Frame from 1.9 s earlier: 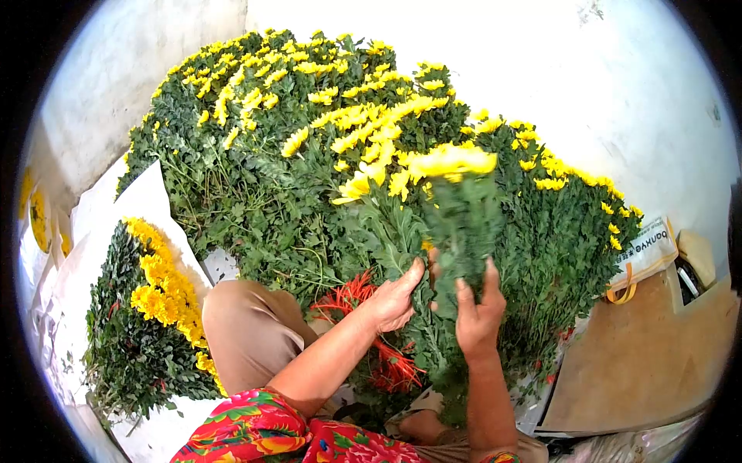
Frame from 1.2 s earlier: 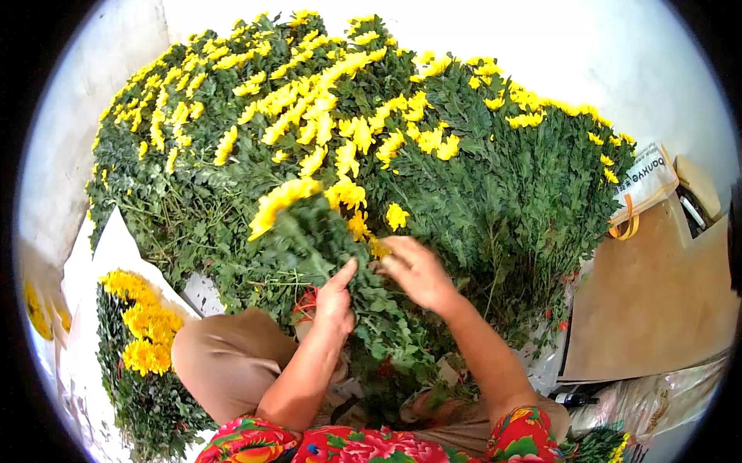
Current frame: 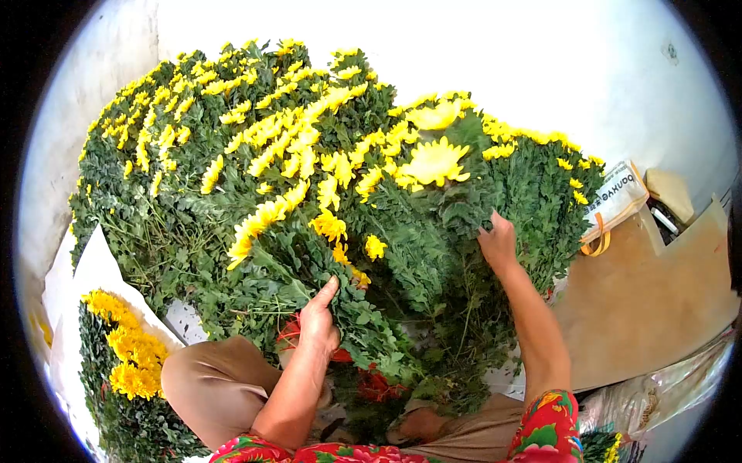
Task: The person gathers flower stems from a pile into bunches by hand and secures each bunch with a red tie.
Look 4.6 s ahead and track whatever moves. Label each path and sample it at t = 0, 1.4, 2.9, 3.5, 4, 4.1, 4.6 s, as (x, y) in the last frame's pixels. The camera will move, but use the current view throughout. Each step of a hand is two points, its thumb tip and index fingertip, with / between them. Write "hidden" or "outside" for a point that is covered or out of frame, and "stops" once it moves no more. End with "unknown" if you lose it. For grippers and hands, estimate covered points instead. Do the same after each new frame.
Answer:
bunch of yellow chrysanthemums: (319, 278) (354, 285) (310, 293) (329, 283) (335, 286) (332, 289) (306, 293)
left hand: (333, 279)/(345, 275) (377, 312)/(384, 306) (308, 277)/(316, 274) (334, 280)/(338, 274) (336, 283)/(342, 281) (336, 288)/(342, 285) (331, 296)/(337, 294)
right hand: (479, 228)/(487, 209) (400, 332)/(410, 304) (417, 278)/(418, 271) (461, 239)/(473, 230) (409, 310)/(408, 296) (395, 314)/(394, 298) (358, 334)/(351, 306)

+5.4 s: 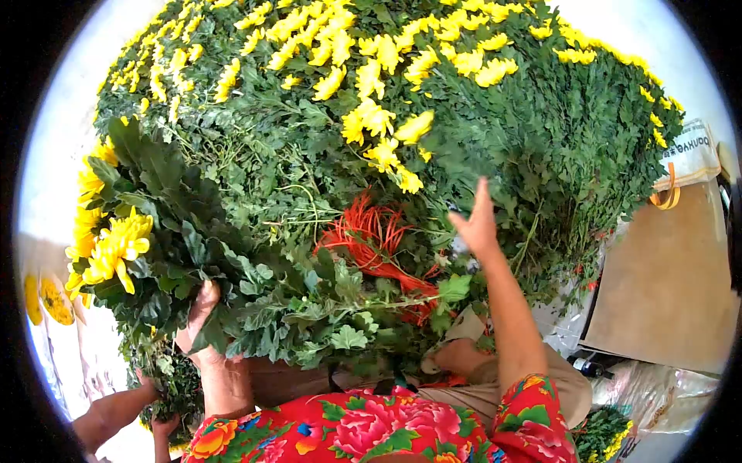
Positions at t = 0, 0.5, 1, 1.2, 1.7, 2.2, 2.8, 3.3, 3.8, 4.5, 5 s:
bunch of yellow chrysanthemums: (220, 272) (240, 267) (255, 249) (256, 247) (252, 250) (274, 235) (220, 267) (241, 259) (252, 264) (207, 265) (241, 244)
left hand: (210, 283)/(198, 255) (241, 282)/(237, 268) (237, 274)/(249, 261) (244, 273)/(252, 261) (259, 284)/(247, 264) (291, 289)/(288, 255) (258, 298)/(261, 266) (296, 308)/(301, 280) (295, 305)/(289, 272) (209, 282)/(214, 243) (231, 267)/(254, 242)
right hand: (454, 213)/(486, 177) (484, 172)/(495, 162) (507, 150)/(516, 138) (517, 132)/(538, 117) (526, 142)/(537, 135) (573, 83)/(577, 58) (305, 292)/(255, 259) (315, 312)/(264, 277) (310, 302)/(272, 266) (313, 299)/(301, 247) (495, 174)/(504, 151)

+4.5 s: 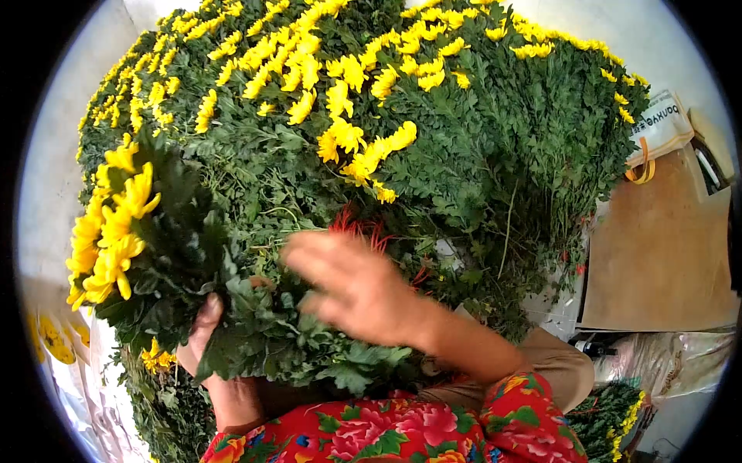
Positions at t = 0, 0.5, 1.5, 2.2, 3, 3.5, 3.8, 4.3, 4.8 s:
bunch of yellow chrysanthemums: (209, 284) (236, 264) (229, 278) (244, 270) (297, 243) (256, 280) (228, 272) hidden (508, 322)
left hand: (213, 298)/(213, 264) (230, 285)/(248, 262) (240, 275)/(246, 258) (251, 287)/(250, 268) (315, 270)/(308, 249) (290, 343)/(295, 274) (318, 383)/(312, 295) (419, 383)/(425, 293) (493, 326)/(519, 302)
right hand: (309, 303)/(294, 256) (466, 173)/(471, 151) (427, 156)/(436, 117) (459, 168)/(487, 123) (368, 435)/(461, 218) (273, 380)/(319, 258) (317, 398)/(271, 266) (482, 411)/(591, 268) (426, 364)/(427, 332)

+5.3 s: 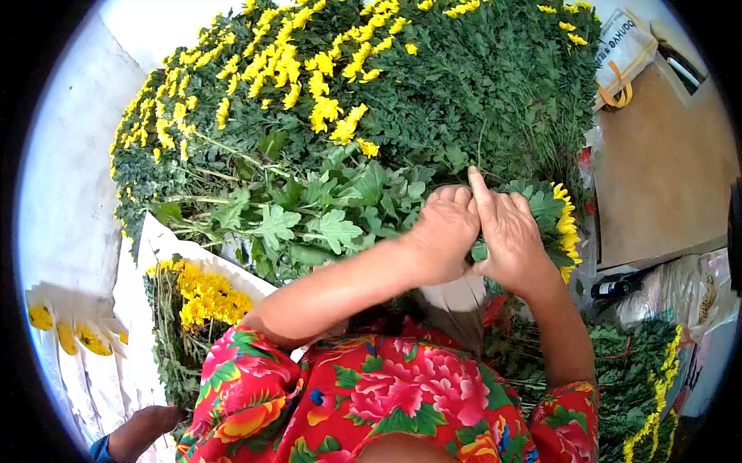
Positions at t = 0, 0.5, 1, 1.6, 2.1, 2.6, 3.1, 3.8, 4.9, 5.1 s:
bunch of yellow chrysanthemums: (400, 220) (465, 234) (471, 237) (467, 241) (481, 191) (433, 194) (403, 219) (384, 234) (426, 213) (436, 209)
red tie strip: hidden hidden hidden hidden (602, 281) (453, 262) (445, 245) (431, 219) (423, 208) (426, 209)
left hand: (459, 262)/(469, 201) (398, 234)/(431, 187) (403, 237)/(431, 196) (407, 230)/(434, 187) (429, 226)/(443, 190) (400, 228)/(382, 207) (420, 228)/(419, 214) (429, 170)/(430, 193) (428, 201)/(411, 200) (420, 208)/(410, 203)
right hand: (468, 261)/(477, 170) (486, 247)/(486, 204) (510, 334)/(515, 329) (512, 339)/(516, 337) (600, 297)/(599, 299) (466, 297)/(470, 293) (433, 169)/(442, 179) (446, 166)/(448, 175) (442, 213)/(443, 209) (437, 222)/(440, 213)

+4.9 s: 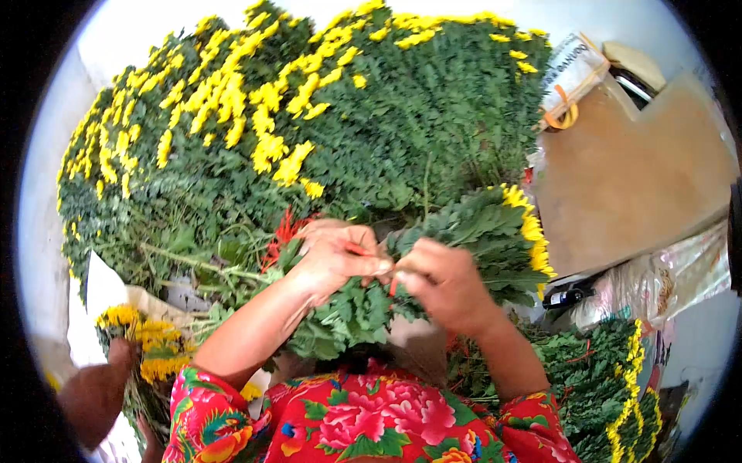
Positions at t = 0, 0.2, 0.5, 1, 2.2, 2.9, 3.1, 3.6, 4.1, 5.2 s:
bunch of yellow chrysanthemums: (388, 278) (397, 271) (416, 272) (417, 275) (400, 279) (397, 281) (398, 279) (391, 274) (414, 266) hidden
red tie strip: (385, 272) (387, 272) (392, 268) (382, 268) (406, 269) (392, 281) (392, 277) (390, 262) (397, 271) hidden
left hand: (389, 264)/(371, 264) (380, 270)/(371, 268) (384, 276)/(390, 274) (376, 261)/(369, 258) (404, 275)/(407, 271) (390, 276)/(381, 270) (383, 272)/(380, 269) (375, 264)/(377, 257) (385, 319)/(396, 267) (362, 220)/(357, 207)
right hand: (405, 277)/(406, 272) (400, 285)/(401, 275) (404, 270)/(401, 260) (410, 284)/(415, 274) (419, 286)/(419, 278) (407, 311)/(405, 303) (414, 257)/(411, 241) (406, 244)/(402, 238) (404, 242)/(409, 224) unknown

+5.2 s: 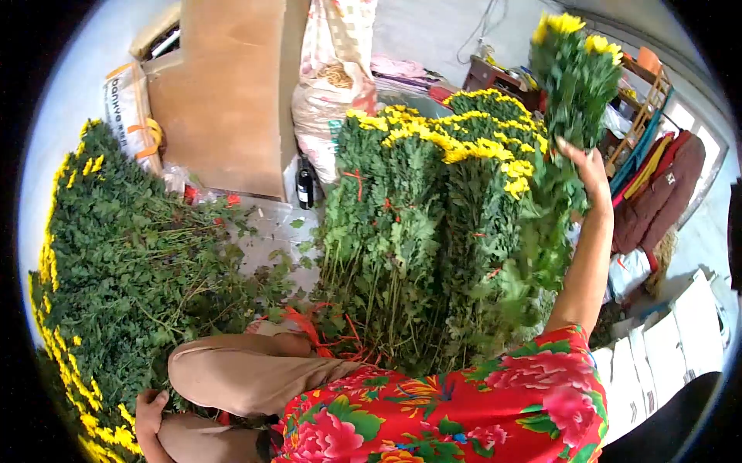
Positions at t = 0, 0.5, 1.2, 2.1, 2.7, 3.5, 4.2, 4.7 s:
bunch of yellow chrysanthemums: (566, 162) (542, 250) (448, 233) hidden hidden hidden hidden hidden
small bunch of yellow chrysanthemums: hidden hidden hidden (126, 255) (136, 301) (131, 368) (139, 361) (141, 357)
left hand: (163, 394)/(157, 391) (169, 413)/(159, 406) (187, 443)/(180, 447) (177, 430)/(173, 424) (152, 371)/(153, 374) (136, 364)/(140, 371) (154, 374)/(155, 363) (148, 363)/(161, 382)
right hand: (561, 142)/(561, 136) (541, 241)/(558, 231) (460, 159)/(476, 146) (151, 257)/(142, 239) (185, 322)/(171, 298) (178, 367)/(159, 358) (151, 347)/(147, 333) (162, 350)/(156, 343)

